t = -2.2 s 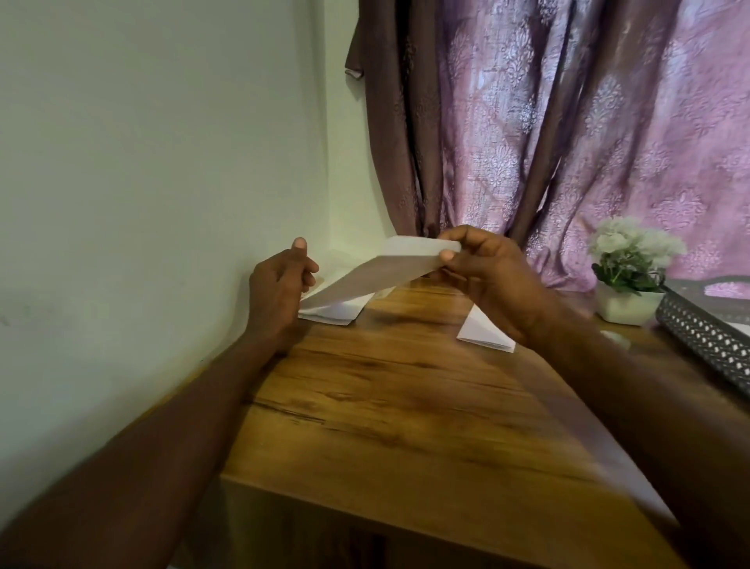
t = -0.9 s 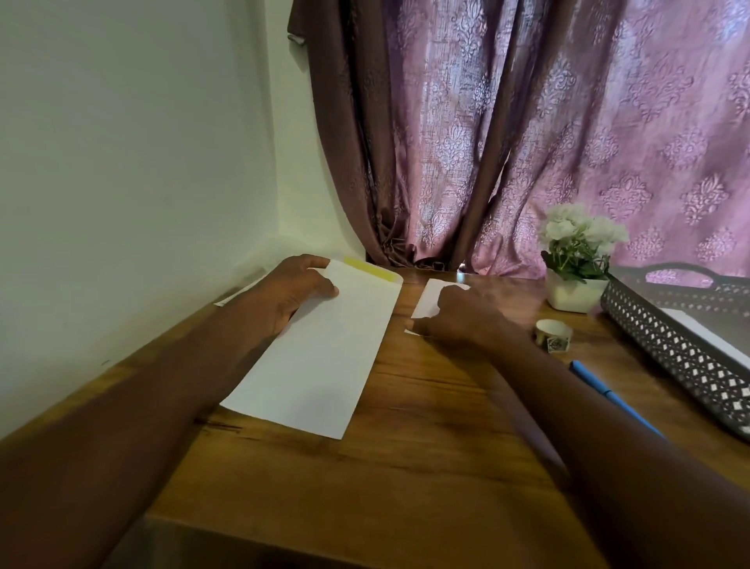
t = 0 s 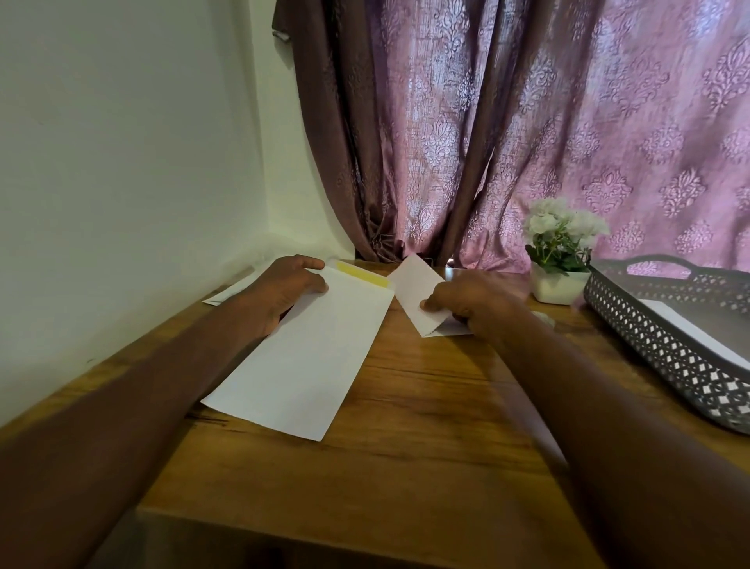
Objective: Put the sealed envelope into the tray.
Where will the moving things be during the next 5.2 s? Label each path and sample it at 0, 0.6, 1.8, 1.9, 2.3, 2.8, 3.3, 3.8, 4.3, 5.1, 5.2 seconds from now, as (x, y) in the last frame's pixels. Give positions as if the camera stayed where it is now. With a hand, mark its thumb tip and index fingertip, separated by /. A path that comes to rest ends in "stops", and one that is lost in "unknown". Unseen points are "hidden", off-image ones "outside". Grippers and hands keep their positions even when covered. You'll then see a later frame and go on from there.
long white envelope with yellow flap strip: (314, 346) (322, 336) (333, 362) (331, 369) (340, 368) (340, 368) (335, 368) stops
folded white paper: (422, 293) (391, 225) (411, 203) (408, 201) (425, 216) (428, 217) (405, 223) (394, 237) (399, 254) (412, 251) (411, 256)
left hand: (326, 286)/(325, 267) (316, 273)/(334, 261) (350, 277)/(349, 273) (350, 271)/(353, 275) (367, 289)/(370, 275) (367, 292)/(370, 272) (372, 298)/(376, 278) (372, 295)/(375, 278) (373, 294)/(375, 297) stops
right hand: (416, 305)/(437, 298) (392, 255)/(397, 257) (411, 263)/(419, 230) (404, 269)/(408, 235) (419, 268)/(431, 245) (423, 270)/(435, 246) (408, 282)/(414, 259) (397, 284)/(403, 270) (399, 279)/(406, 273) (417, 274)/(419, 273) (425, 265)/(428, 264)

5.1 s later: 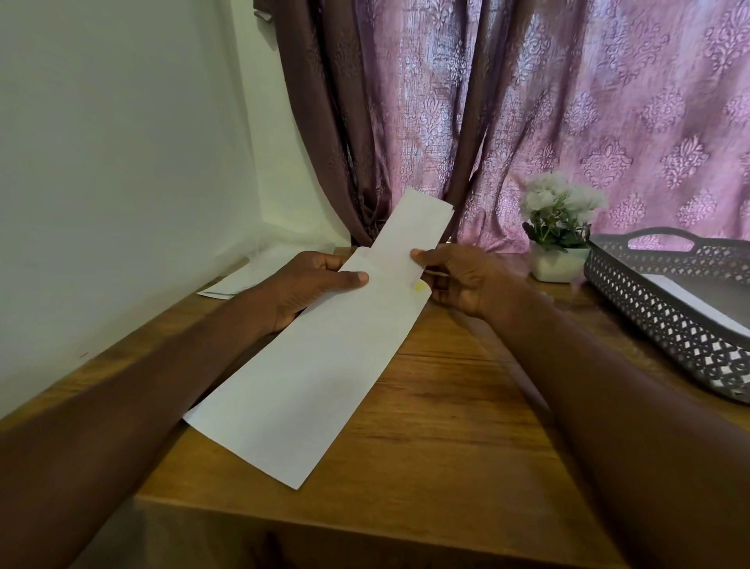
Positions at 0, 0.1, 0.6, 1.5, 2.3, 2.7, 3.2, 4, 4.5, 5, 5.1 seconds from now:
long white envelope with yellow flap strip: (328, 354) (330, 354) (330, 354) (323, 349) (322, 348) (322, 347) (322, 346) (329, 346) (335, 351) (353, 349) (348, 351)
folded white paper: (407, 233) (406, 239) (404, 244) (388, 254) (383, 259) hidden hidden hidden hidden hidden hidden
left hand: (366, 276)/(369, 280) (367, 277)/(370, 281) (366, 272)/(370, 281) (357, 263)/(358, 275) (345, 250)/(354, 264) (345, 250)/(352, 267) (348, 249)/(355, 267) (341, 247)/(348, 258) (348, 267)/(353, 255) (335, 270)/(349, 256) (335, 270)/(348, 258)
right hand: (412, 257)/(415, 255) (420, 247)/(423, 246) (428, 251)/(432, 229) (413, 245)/(407, 244) (409, 243)/(399, 262) (407, 219)/(393, 262) (409, 224)/(388, 273) (385, 261)/(393, 271) (381, 276)/(379, 264) (416, 283)/(395, 264) (421, 283)/(397, 267)

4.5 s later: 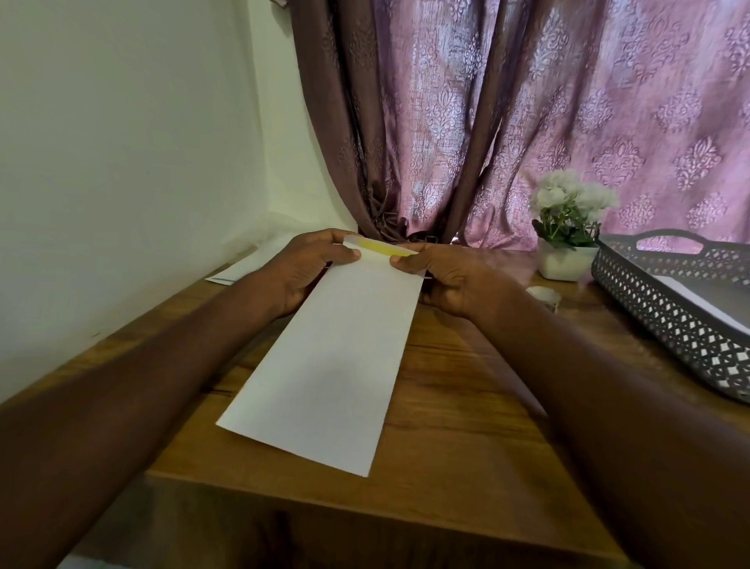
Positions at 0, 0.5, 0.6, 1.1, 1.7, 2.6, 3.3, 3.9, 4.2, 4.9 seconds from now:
long white envelope with yellow flap strip: (341, 340) (359, 340) (354, 341) (357, 353) (364, 350) (395, 358) (383, 306) (336, 267) (335, 378) (383, 368)
left hand: (357, 257)/(361, 246) (344, 260)/(358, 247) (343, 261)/(357, 249) (361, 252)/(362, 253) (360, 256)/(357, 242) (359, 260)/(361, 252) (320, 240)/(327, 225) (282, 271)/(284, 262) (254, 339)/(273, 345) (330, 340)/(327, 308)
right hand: (389, 268)/(387, 256) (423, 276)/(403, 257) (429, 276)/(405, 260) (390, 270)/(391, 265) (402, 268)/(403, 262) (405, 270)/(404, 260) (390, 290)/(385, 291) (401, 280)/(358, 264) (347, 356)/(338, 346) (434, 335)/(436, 308)

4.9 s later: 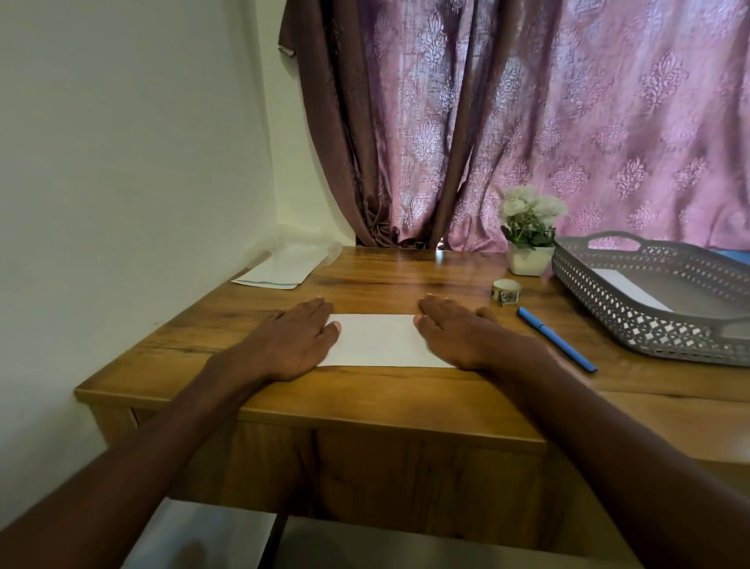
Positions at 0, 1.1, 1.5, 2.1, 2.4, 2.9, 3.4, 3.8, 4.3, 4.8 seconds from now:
roll of stamps: (505, 292) (505, 292) (487, 285) (449, 269) (454, 267) (498, 284) stops
single postage stamp: hidden hidden hidden (437, 258) (439, 256) (433, 257) (437, 268) (425, 265) (428, 251) (421, 248)
left hand: (339, 323)/(334, 300) (422, 264)/(416, 281) (412, 254)/(414, 266) (429, 256)/(428, 260) (429, 253)/(429, 254) (437, 263)/(426, 262) (432, 278)/(427, 272) (427, 274)/(425, 261) (420, 249)/(418, 263) (422, 252)/(420, 261)
right hand: (420, 317)/(422, 298) (521, 270)/(508, 265) (496, 276)/(492, 279) (454, 265)/(448, 260) (458, 262)/(454, 263) (502, 276)/(504, 279) (450, 238)/(452, 240) (436, 261)/(434, 258) (438, 246)/(434, 247) (428, 253)/(427, 248)

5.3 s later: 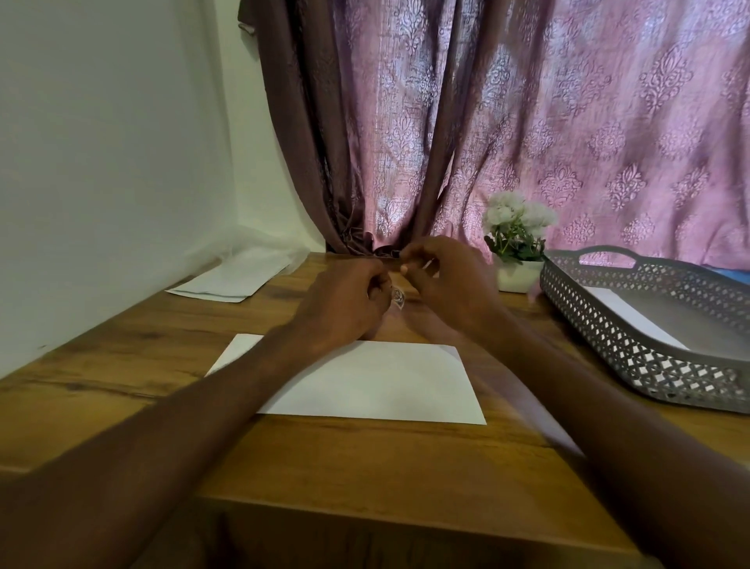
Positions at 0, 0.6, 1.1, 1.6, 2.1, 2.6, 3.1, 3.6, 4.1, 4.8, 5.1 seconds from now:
single postage stamp: (397, 298) (410, 297) (446, 338) (444, 343) (444, 348) (445, 350) stops
left hand: (388, 290)/(387, 295) (407, 302)/(390, 283) (414, 348)/(407, 333) (413, 347)/(408, 339) (413, 344)/(409, 341) (414, 345)/(410, 342) (413, 343)/(413, 339) (414, 342)/(440, 332) (418, 343)/(438, 337) stops
right hand: (403, 265)/(400, 256) (417, 288)/(410, 278) (459, 335)/(463, 334) (456, 343)/(467, 340) (450, 347)/(471, 339) (443, 346)/(463, 331) (448, 352)/(462, 343) (460, 355)/(460, 344) (440, 356)/(455, 339) (466, 353)/(460, 342) (457, 337)/(467, 343)

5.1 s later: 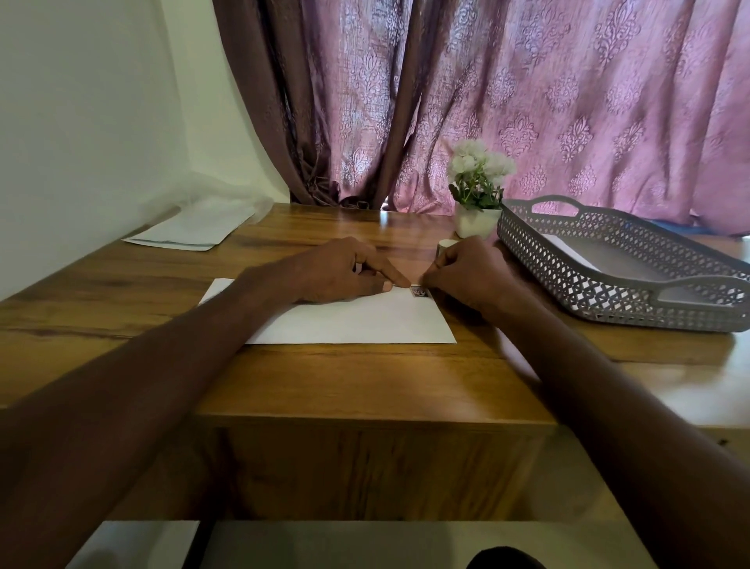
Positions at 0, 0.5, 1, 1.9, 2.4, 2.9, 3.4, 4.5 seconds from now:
long white envelope with yellow flap strip: (321, 314) (321, 314) (321, 314) (327, 311) (328, 309) (331, 298) (383, 206) (583, 231)
single postage stamp: (420, 292) (420, 292) (420, 292) (417, 289) (423, 291) (425, 285) (496, 252) (629, 304)
left hand: (389, 284)/(407, 278) (387, 283)/(400, 278) (388, 282)/(399, 280) (261, 289)/(193, 277) (262, 304)/(216, 269) (218, 278)/(164, 243) (280, 107)/(257, 95) (529, 149)/(541, 147)
right hand: (425, 277)/(435, 281) (429, 274)/(435, 281) (427, 295)/(424, 282) (434, 293)/(440, 320) (429, 304)/(440, 315) (456, 279)/(453, 300) (409, 171)/(407, 172) (614, 233)/(614, 228)

